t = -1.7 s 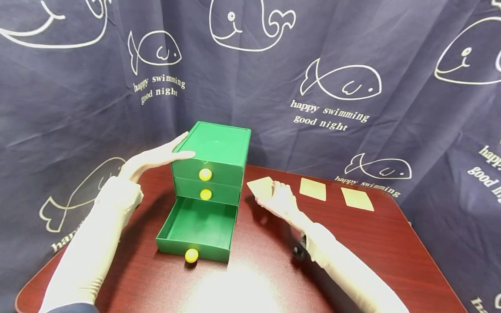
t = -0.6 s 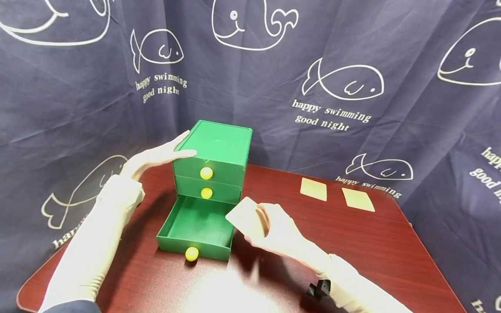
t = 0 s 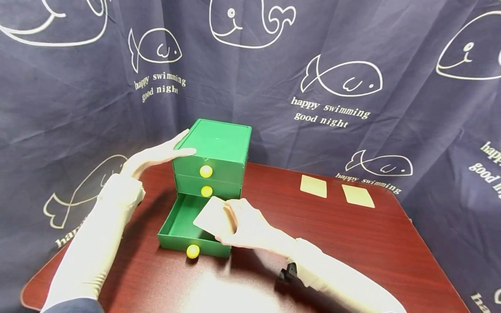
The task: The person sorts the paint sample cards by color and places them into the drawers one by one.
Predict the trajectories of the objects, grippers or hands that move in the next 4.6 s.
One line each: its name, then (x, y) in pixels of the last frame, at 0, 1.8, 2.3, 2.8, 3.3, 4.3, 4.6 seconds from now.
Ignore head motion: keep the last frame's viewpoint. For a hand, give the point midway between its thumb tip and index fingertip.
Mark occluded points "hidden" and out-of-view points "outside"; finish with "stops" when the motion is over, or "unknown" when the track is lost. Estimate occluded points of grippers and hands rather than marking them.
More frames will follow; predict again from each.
tan square sample card: (214, 217) (215, 228) stops
tan square sample card: (314, 186) hidden (310, 183) (303, 184) (294, 185) (265, 209) (252, 215)

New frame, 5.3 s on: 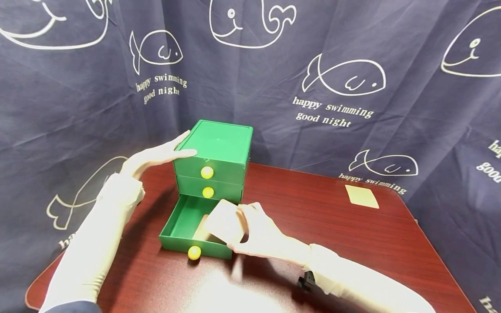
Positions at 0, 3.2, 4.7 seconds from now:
tan square sample card: (225, 222) (211, 231) (211, 231)
tan square sample card: (362, 197) (350, 189) (302, 201)
right hand: (237, 229) (359, 195) (314, 207)

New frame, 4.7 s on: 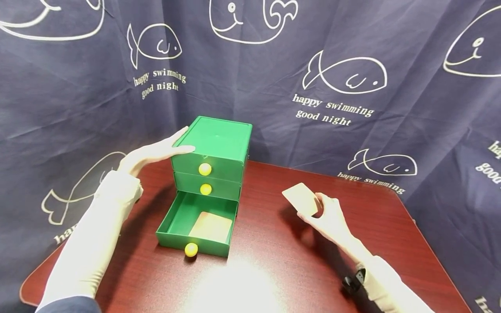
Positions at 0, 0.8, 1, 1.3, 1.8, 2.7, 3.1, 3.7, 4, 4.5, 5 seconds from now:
tan square sample card: (301, 199) (271, 211) (261, 214) (247, 216) (223, 217) (210, 227) (210, 227) (210, 227) (211, 226) (213, 219) (215, 213)
green drawer with yellow knob: (199, 224) (199, 224) (199, 224) (199, 224) (199, 224) (199, 224) (199, 224) (198, 224) (199, 223) (201, 219) (202, 215)
right hand: (313, 205) (285, 218) (275, 221) (261, 223) (236, 223) (219, 244) (187, 280) (186, 252) (187, 251) (190, 244) (192, 235)

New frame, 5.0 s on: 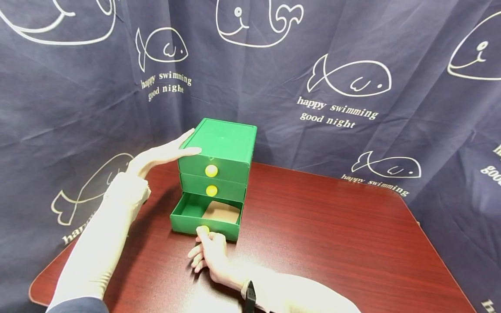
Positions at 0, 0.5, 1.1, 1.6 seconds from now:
right hand: (199, 235) (203, 225) (207, 215) unknown

